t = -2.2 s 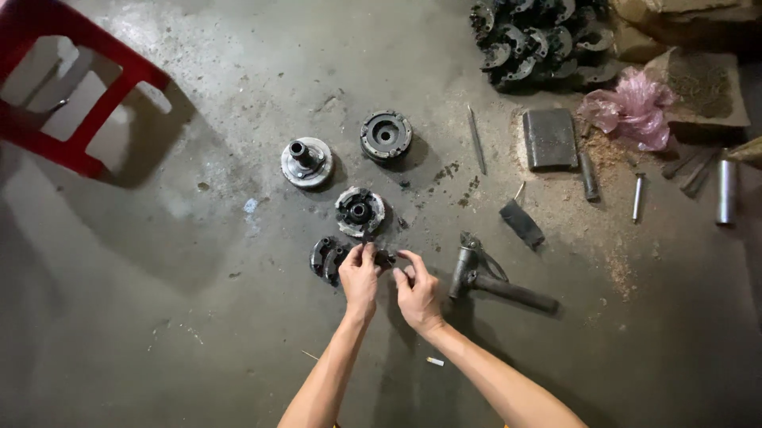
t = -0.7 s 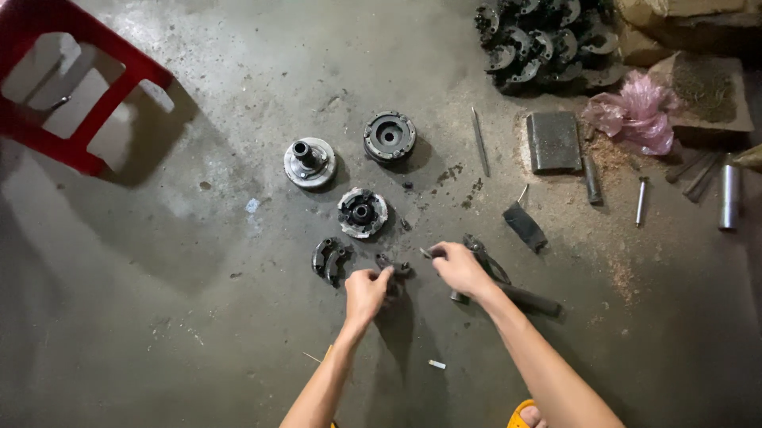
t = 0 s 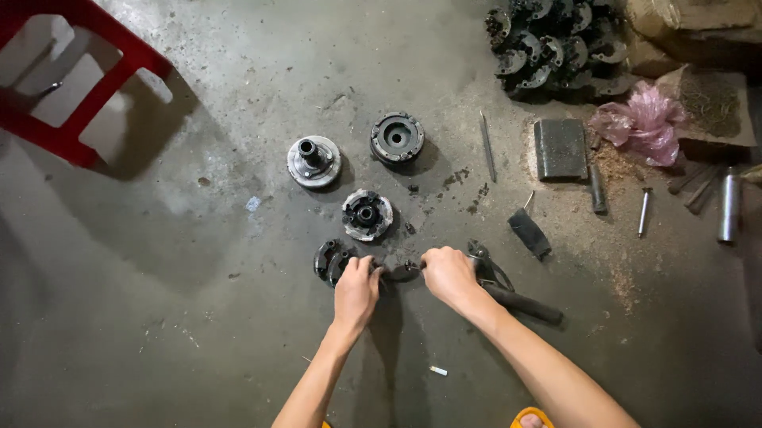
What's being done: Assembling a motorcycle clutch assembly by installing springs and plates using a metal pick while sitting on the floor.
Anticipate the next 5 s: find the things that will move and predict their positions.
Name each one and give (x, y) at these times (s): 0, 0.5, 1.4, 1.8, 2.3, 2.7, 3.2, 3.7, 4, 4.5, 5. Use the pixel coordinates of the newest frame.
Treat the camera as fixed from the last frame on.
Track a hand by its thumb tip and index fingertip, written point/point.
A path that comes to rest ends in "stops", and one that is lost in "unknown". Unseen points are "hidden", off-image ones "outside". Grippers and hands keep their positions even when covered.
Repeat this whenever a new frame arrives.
thin metal pick: (420, 265) (418, 268) (406, 277) (408, 268) (419, 263) (427, 259) (405, 268) (404, 273) (407, 269) (428, 280) hidden
black curved clutch shoe: (399, 272) (399, 274) (390, 279) (389, 263) (399, 262) (388, 269) (388, 273) (387, 274) (390, 267) (392, 262) (391, 253)
left hand: (381, 274)/(374, 260) (383, 269)/(382, 264) (377, 277)/(370, 274) (383, 280)/(376, 276) (382, 278)/(381, 261) (375, 269)/(364, 252) (372, 267)/(362, 264) (374, 269)/(367, 268) (375, 268)/(368, 267) (375, 256)/(370, 252) (381, 263)/(380, 248)
right hand: (431, 265)/(427, 277) (428, 273)/(428, 277) (412, 286)/(411, 287) (413, 272)/(411, 269) (407, 271)/(405, 253) (430, 265)/(425, 261) (412, 274)/(409, 280) (408, 280)/(409, 280) (409, 280)/(412, 280) (427, 286)/(429, 283) (428, 300)/(431, 295)

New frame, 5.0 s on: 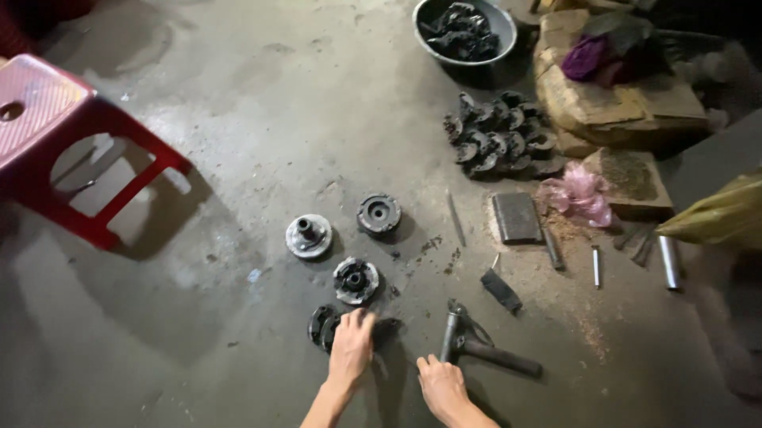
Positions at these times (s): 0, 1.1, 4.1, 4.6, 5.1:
black curved clutch shoe: (385, 328) (344, 350) (452, 85) (546, 94) hidden
pair of black clutch shoes: (323, 327) (315, 327) outside outside hidden
left hand: (376, 338)/(374, 323) (332, 367)/(325, 358) unknown
right hand: (423, 378)/(425, 372) (400, 380)/(408, 379) (415, 71)/(435, 104) (527, 80)/(560, 109) (610, 57)/(609, 67)

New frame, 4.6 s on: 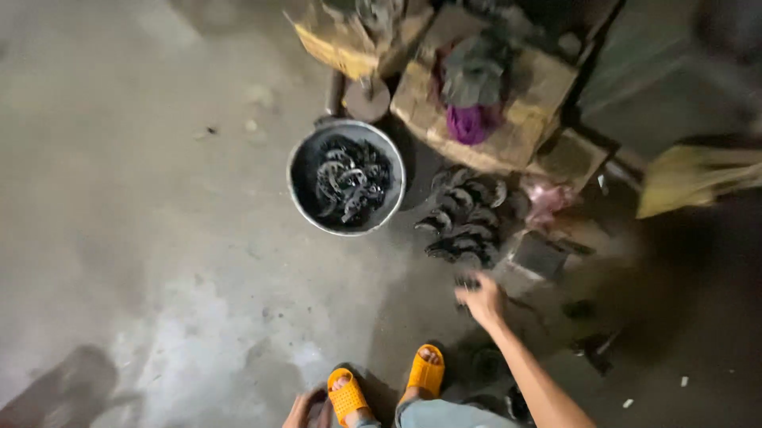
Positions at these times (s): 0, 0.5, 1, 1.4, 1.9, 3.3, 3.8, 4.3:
left hand: (346, 383)/(339, 374) (390, 388)/(382, 354) (406, 360)/(401, 346) (423, 368)/(409, 346) (418, 361)/(412, 346) (406, 359)/(404, 348) (415, 382)/(401, 351) (387, 390)/(393, 385)
right hand: (460, 293)/(473, 275) (454, 221)/(453, 216) (396, 225)/(387, 218) (369, 246)/(362, 240) (374, 255)/(361, 247) (371, 235)/(360, 232) (377, 227)/(372, 223) (367, 166)/(359, 153)

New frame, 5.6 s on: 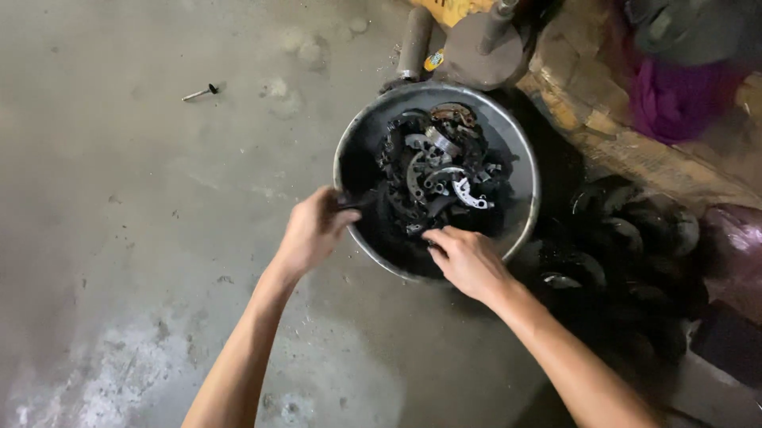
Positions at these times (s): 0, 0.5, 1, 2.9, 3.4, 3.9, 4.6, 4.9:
dark gray curved clutch shoe: (354, 201) (328, 295) (317, 296) hidden outside outside outside outside
left hand: (360, 216)/(349, 210) (328, 312)/(325, 314) (319, 319)/(313, 313) unknown
right hand: (432, 249)/(424, 239) (390, 247)/(392, 244) (389, 266)/(395, 262) outside unknown

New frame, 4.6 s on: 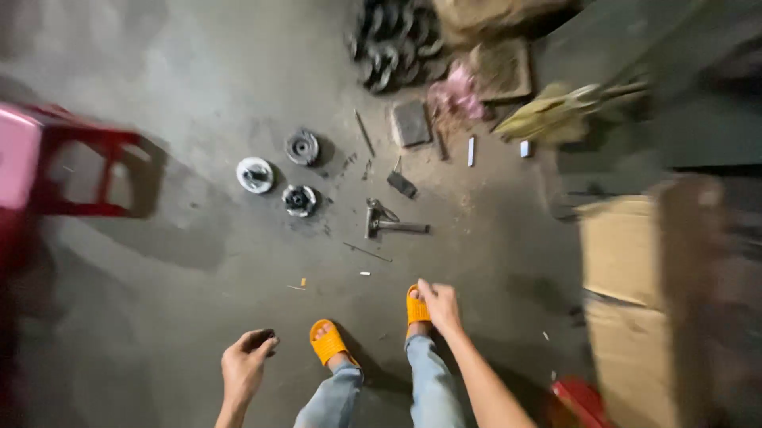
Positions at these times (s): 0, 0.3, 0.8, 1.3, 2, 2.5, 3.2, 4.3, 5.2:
dark metal pliers: (385, 213) (391, 201) (421, 228) (343, 301) (336, 297) (345, 296) (345, 297) (341, 264) (313, 252)
dark gray curved clutch shoe: (261, 338) (321, 282) (316, 281) (319, 281) (326, 286) (332, 290) (328, 285) (323, 258) (321, 258)
left hand: (272, 342)/(271, 335) (328, 287)/(328, 282) (326, 283)/(322, 276) (330, 286)/(325, 278) (337, 291)/(333, 284) (346, 294)/(342, 287) (336, 284)/(333, 281) (330, 260)/(329, 258) (330, 260)/(328, 259)
right hand: (421, 284)/(424, 303) (393, 196)/(398, 184) (419, 217)/(429, 206) (358, 298)/(361, 306) (354, 298)/(363, 301) (355, 300)/(365, 300) (353, 300)/(363, 307) (348, 260)/(348, 263) (320, 246)/(319, 250)

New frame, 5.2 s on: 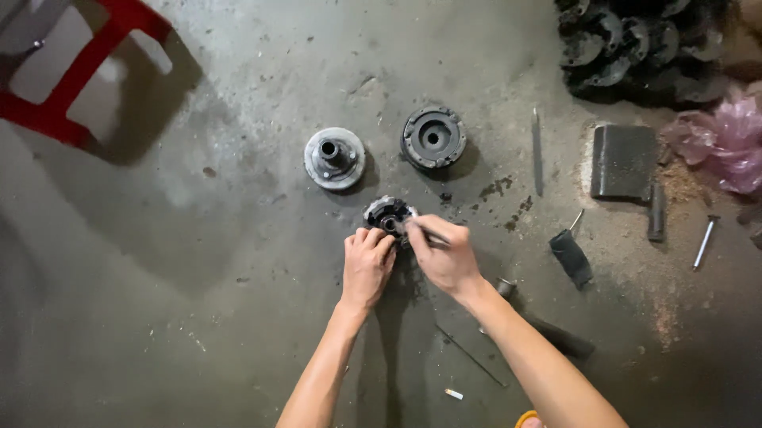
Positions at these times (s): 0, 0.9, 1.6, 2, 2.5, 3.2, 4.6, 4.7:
dark metal pliers: (426, 234) (433, 267) (445, 289) (439, 271) (416, 287) (419, 293) (454, 237) (449, 242)
dark gray curved clutch shoe: (383, 239) (414, 262) (365, 254) (368, 259) (382, 273) (385, 278) (387, 231) (387, 232)
left hand: (397, 248)/(396, 246) (412, 263)/(410, 256) (386, 263)/(377, 247) (384, 270)/(380, 254) (398, 289)/(400, 272) (405, 294)/(402, 274) (404, 232)/(400, 228) (404, 230)/(400, 228)
right hand: (412, 222)/(406, 228) (420, 280)/(427, 264) (457, 299)/(457, 295) (434, 276)/(420, 286) (424, 297)/(434, 315) (412, 304)/(434, 325) (445, 248)/(435, 260) (446, 253)/(437, 267)

